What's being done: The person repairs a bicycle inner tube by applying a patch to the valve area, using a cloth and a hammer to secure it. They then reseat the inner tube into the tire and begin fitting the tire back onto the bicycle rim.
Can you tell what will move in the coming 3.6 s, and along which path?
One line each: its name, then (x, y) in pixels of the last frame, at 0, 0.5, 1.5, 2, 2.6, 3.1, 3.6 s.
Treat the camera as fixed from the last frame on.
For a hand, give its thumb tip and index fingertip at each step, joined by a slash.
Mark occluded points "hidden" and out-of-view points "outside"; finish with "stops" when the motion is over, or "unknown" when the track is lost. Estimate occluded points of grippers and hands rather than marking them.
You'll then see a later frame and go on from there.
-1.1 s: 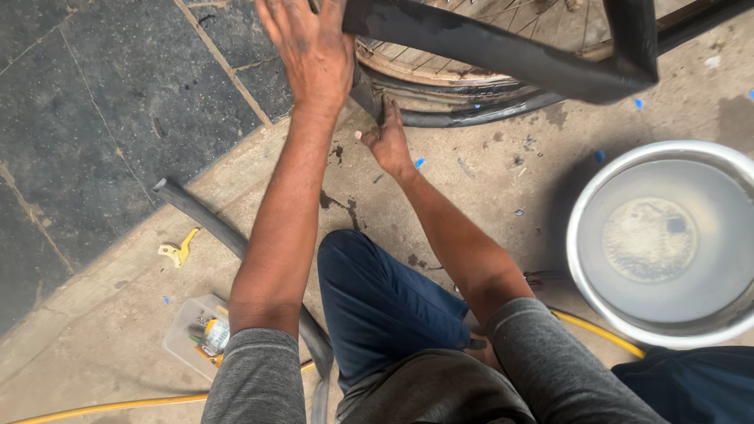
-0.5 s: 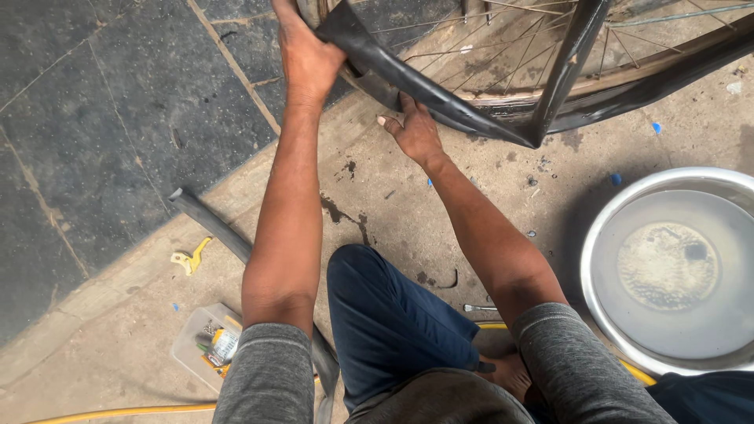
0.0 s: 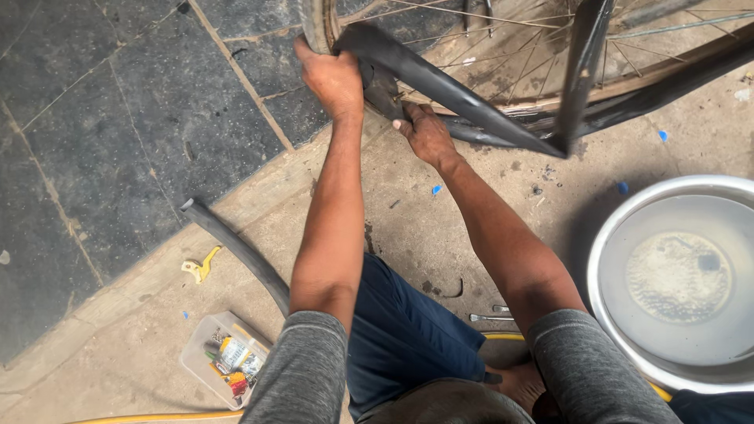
spoked bicycle wheel with worn tire: (377, 80) (370, 97) (367, 103) (364, 104) (366, 104) (372, 109) (371, 101)
black rubber inner tube: (483, 114) (486, 135) (485, 143) (480, 147) (480, 134) stops
left hand: (350, 23)/(305, 12) (352, 74)/(333, 54) (349, 91)/(325, 66) (349, 88)/(329, 64) (361, 97)/(318, 71) (357, 103)/(334, 87) (370, 101)/(339, 81)
right hand: (385, 116)/(397, 93) (389, 130)/(392, 114) (379, 121)/(391, 114) (372, 123)/(384, 114) (364, 125)/(366, 114) (389, 154)/(383, 121) (393, 115)/(397, 80)

